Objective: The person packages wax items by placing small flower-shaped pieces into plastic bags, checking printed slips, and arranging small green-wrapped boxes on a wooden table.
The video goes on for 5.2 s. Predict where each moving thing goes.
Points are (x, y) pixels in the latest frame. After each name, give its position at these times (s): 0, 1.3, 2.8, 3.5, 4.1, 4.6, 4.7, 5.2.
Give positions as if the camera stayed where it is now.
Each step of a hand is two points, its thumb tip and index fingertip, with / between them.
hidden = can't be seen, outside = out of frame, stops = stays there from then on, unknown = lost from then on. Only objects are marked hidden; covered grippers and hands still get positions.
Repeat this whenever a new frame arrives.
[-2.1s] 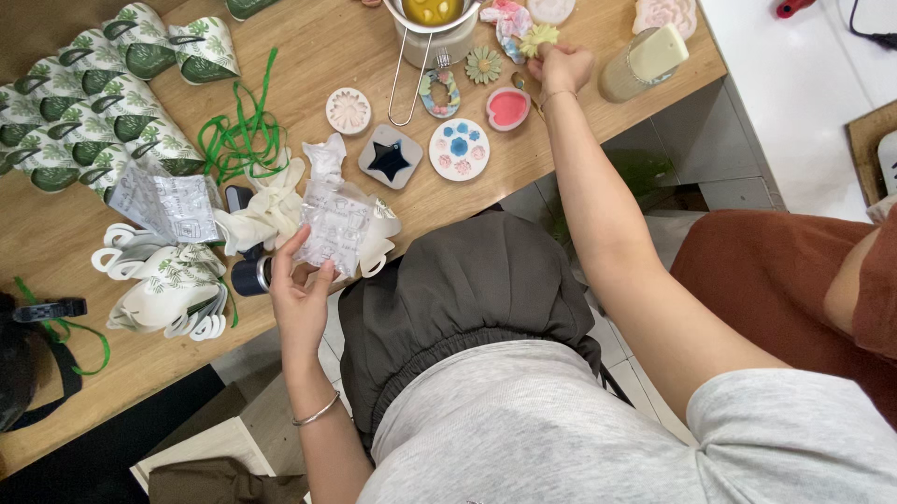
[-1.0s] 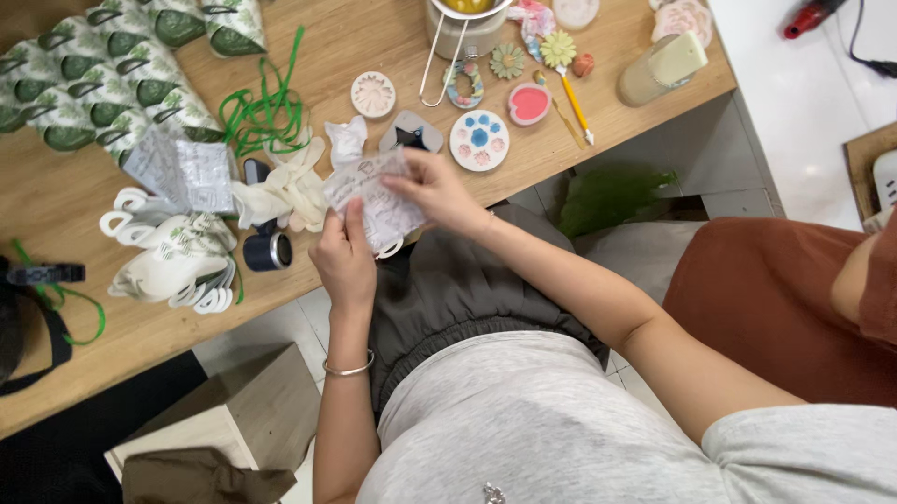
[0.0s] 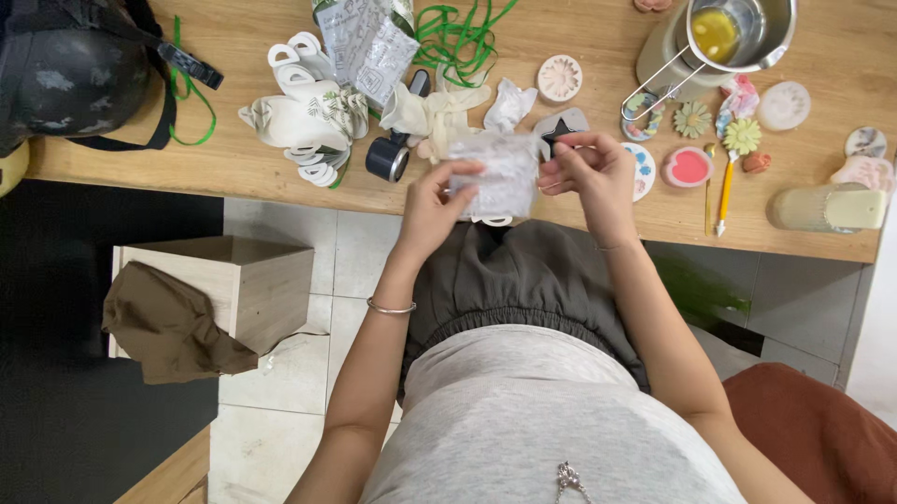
printed clear plastic bag: (493, 175) (341, 39) stops
unfolded leaf-print paper box: (491, 218) (302, 141) (307, 120) stops
green leaf-print gift box: outside outside outside outside outside (511, 123) (516, 153) (527, 172)
left hand: (475, 194)/(479, 172) (278, 168)/(245, 132) (321, 166)/(280, 158) (433, 41)/(418, 24) outside (495, 122)/(492, 117) (503, 149)/(500, 143) (514, 173)/(510, 165)
right hand: (558, 152)/(559, 145) (541, 171)/(538, 150) (519, 199)/(510, 193) (516, 202)/(510, 196) (653, 143)/(638, 127) (800, 159)/(798, 143) (772, 171)/(768, 155) (734, 197)/(730, 184)

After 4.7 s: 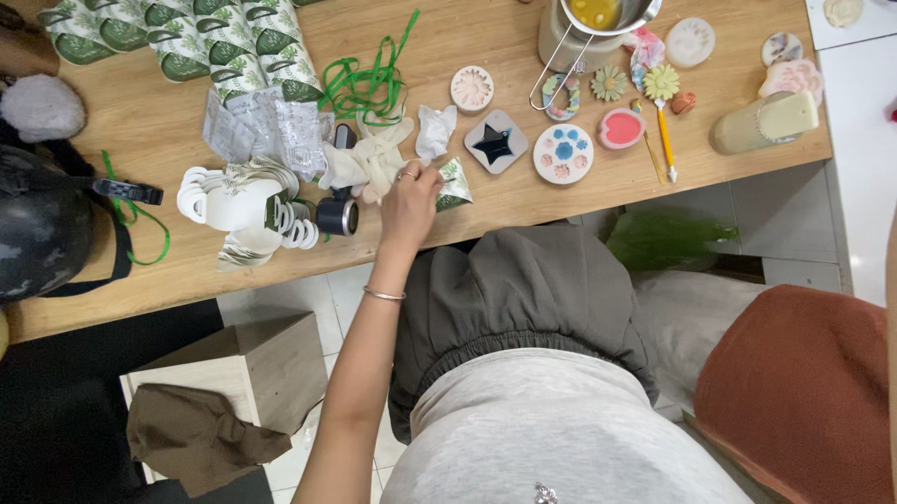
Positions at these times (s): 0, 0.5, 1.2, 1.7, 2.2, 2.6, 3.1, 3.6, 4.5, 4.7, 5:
green leaf-print gift box: (450, 185) (471, 198) (451, 208) (464, 203) (475, 200) (466, 200) (457, 204) (466, 204) (491, 222) stops
printed clear plastic bag: hidden hidden hidden hidden hidden hidden hidden (463, 198) (494, 203) (501, 214) (479, 213)
cream wax flower: hidden hidden hidden hidden hidden hidden hidden (469, 208) (496, 196) (496, 204) (491, 220)
left hand: (439, 182)/(434, 177) (458, 200)/(452, 193) (437, 208)/(429, 202) (446, 199)/(436, 191) (452, 199)/(449, 202) (453, 201)/(450, 200) (444, 203)/(429, 201) (461, 230)/(438, 196) (437, 190)/(435, 191) (496, 216)/(494, 213) (488, 224)/(453, 168)
right hand: (672, 157)/(665, 142) (642, 196)/(635, 183) (454, 208)/(454, 200) (458, 200)/(463, 177) (506, 194)/(501, 189) (477, 194)/(479, 186) (468, 205)/(469, 192) (483, 194)/(481, 180) (505, 195)/(507, 173) (510, 203)/(504, 158) (499, 198)/(498, 188)

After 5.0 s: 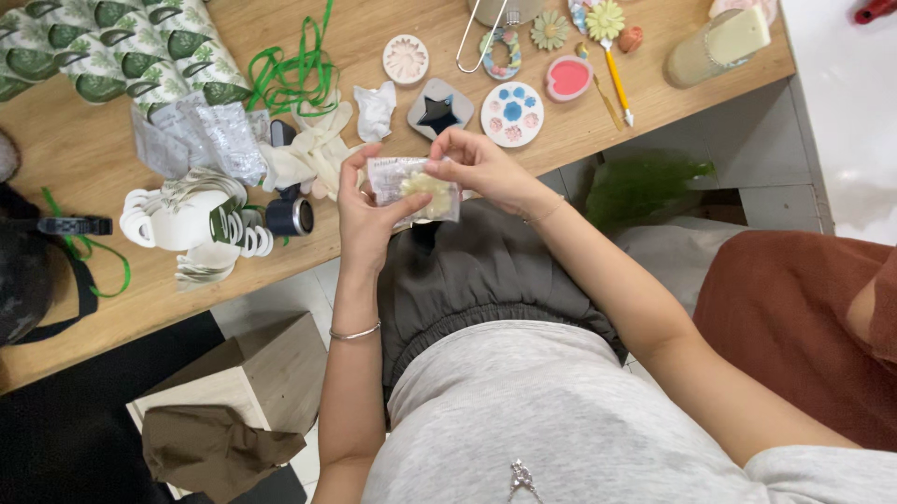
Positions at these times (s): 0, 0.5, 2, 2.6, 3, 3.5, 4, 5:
printed clear plastic bag: (412, 189) (424, 214) (418, 175) (361, 161) (374, 177) (369, 191) (378, 189) (398, 195)
cream wax flower: (425, 195) (421, 221) (418, 180) (549, 89) (628, 5) (642, 23) stops
left hand: (425, 199)/(381, 148) (422, 232)/(394, 150) (399, 180)/(392, 175) (352, 179)/(312, 160) (367, 194)/(343, 152) (362, 205)/(344, 177) (368, 213)/(355, 187) (337, 191)/(326, 193)
right hand: (433, 171)/(432, 161) (440, 197)/(435, 178) (442, 173)/(441, 176) (559, 96)/(558, 104) (635, 16)/(632, 17) (490, 28)/(490, 42) (503, 53)/(519, 33) (384, 174)/(390, 179)

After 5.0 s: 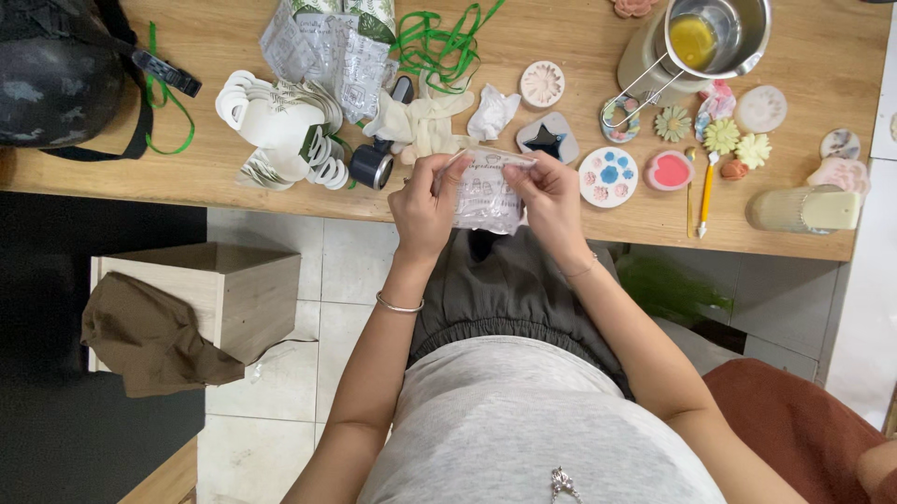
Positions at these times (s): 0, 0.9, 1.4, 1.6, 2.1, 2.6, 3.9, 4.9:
green leaf-print gift box: hidden (491, 201) (486, 211) (480, 188) (213, 195) (290, 149) (310, 106) (310, 106)
printed clear plastic bag: (489, 190) (338, 42) stops
small gold spoon: (690, 189) (690, 189) (690, 189) (690, 189) (690, 189) (690, 189) (687, 163) (600, 162)
left hand: (464, 162)/(451, 159) (328, 116)/(298, 95) (344, 193)/(279, 153) (362, 200)/(309, 156) (346, 210)/(303, 183) (333, 202)/(321, 189) (412, 172)/(402, 155) (481, 116)/(489, 97)
right hand: (506, 168)/(507, 175) (526, 223)/(503, 205) (508, 251)/(484, 213) (492, 231)/(490, 216) (296, 223)/(248, 226) (340, 182)/(330, 168) (674, 185)/(688, 188) (598, 193)/(583, 197)

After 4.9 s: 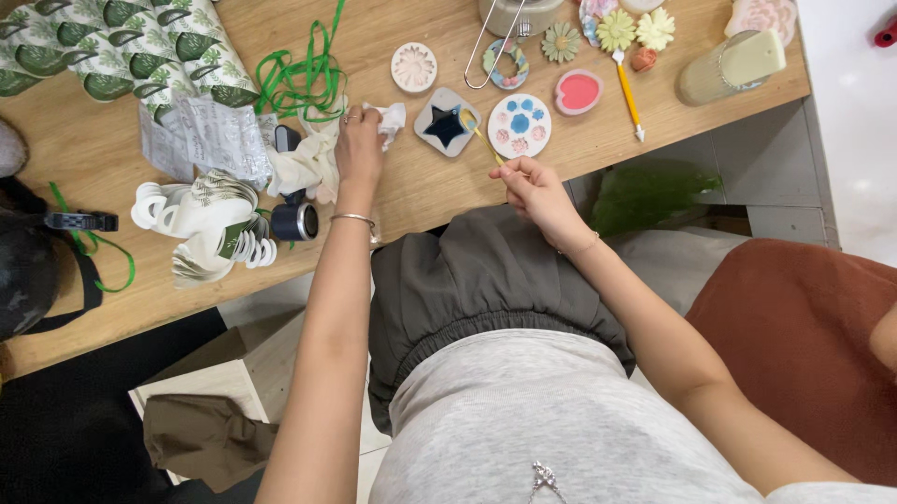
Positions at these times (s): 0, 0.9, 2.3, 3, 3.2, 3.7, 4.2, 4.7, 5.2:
small gold spoon: (485, 143) (456, 116) (686, 52) (710, 69) (720, 64) stops
yellow-handled craft knife: (629, 95) (629, 95) (718, 103) (716, 100) (725, 98) (729, 94) (723, 87) stops
crumpled white tissue: (387, 122) (419, 114) (627, 103) (642, 105) (651, 106) stops
left hand: (380, 135)/(378, 115) (414, 123)/(424, 120) (654, 75)/(641, 88) (678, 81)/(658, 90) (685, 79)/(667, 90) (687, 77)/(668, 89) (683, 80)/(664, 97) stops
right hand: (504, 169)/(494, 178) (479, 164)/(468, 174) (702, 128)/(704, 122) (707, 117)/(702, 119) (714, 117)/(707, 121) (718, 111)/(712, 108) (713, 103)/(703, 107) stops

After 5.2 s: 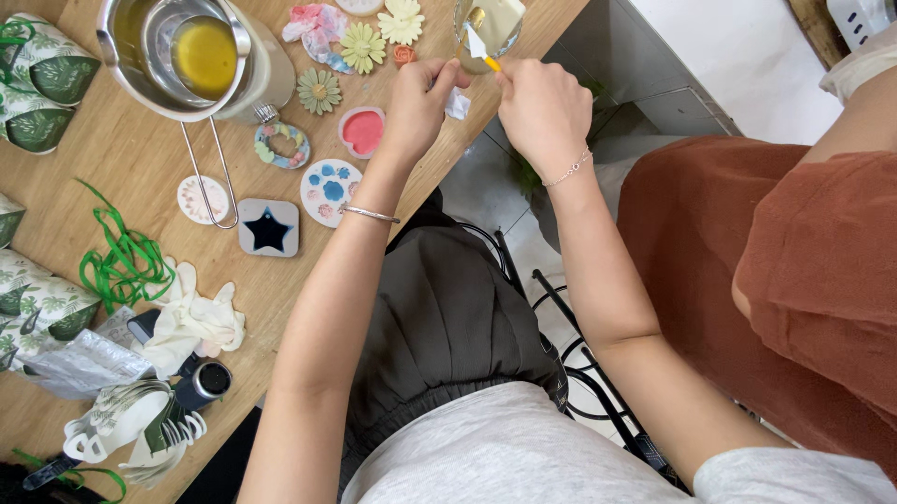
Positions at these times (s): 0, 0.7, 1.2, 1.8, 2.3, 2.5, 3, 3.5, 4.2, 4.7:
small gold spoon: (467, 34) (464, 35) (462, 33) (460, 33) (458, 34) (455, 31) (452, 32) (453, 40) (452, 53) (450, 58)
yellow-handled craft knife: (491, 63) (491, 63) (492, 59) (492, 59) (493, 59) (490, 57) (495, 50) (500, 47) (516, 46) (482, 66)
crumpled white tissue: (457, 105) (456, 105) (455, 105) (453, 103) (454, 102) (453, 100) (449, 103) (449, 104) (420, 69) (441, 118)
left hand: (456, 63)/(461, 85) (455, 64)/(460, 86) (453, 59)/(460, 87) (452, 60)/(460, 88) (451, 58)/(459, 81) (449, 55)/(454, 78) (445, 57)/(452, 81) (442, 66)/(443, 86) (454, 78)/(437, 73) (447, 81)/(457, 89)
right hand: (501, 77)/(503, 76) (503, 77)/(501, 71) (504, 69)/(502, 66) (502, 70)/(505, 68) (504, 70)/(503, 60) (500, 70)/(500, 69) (508, 62)/(511, 67) (507, 58)/(519, 70) (526, 86)/(526, 40) (492, 90)/(490, 59)

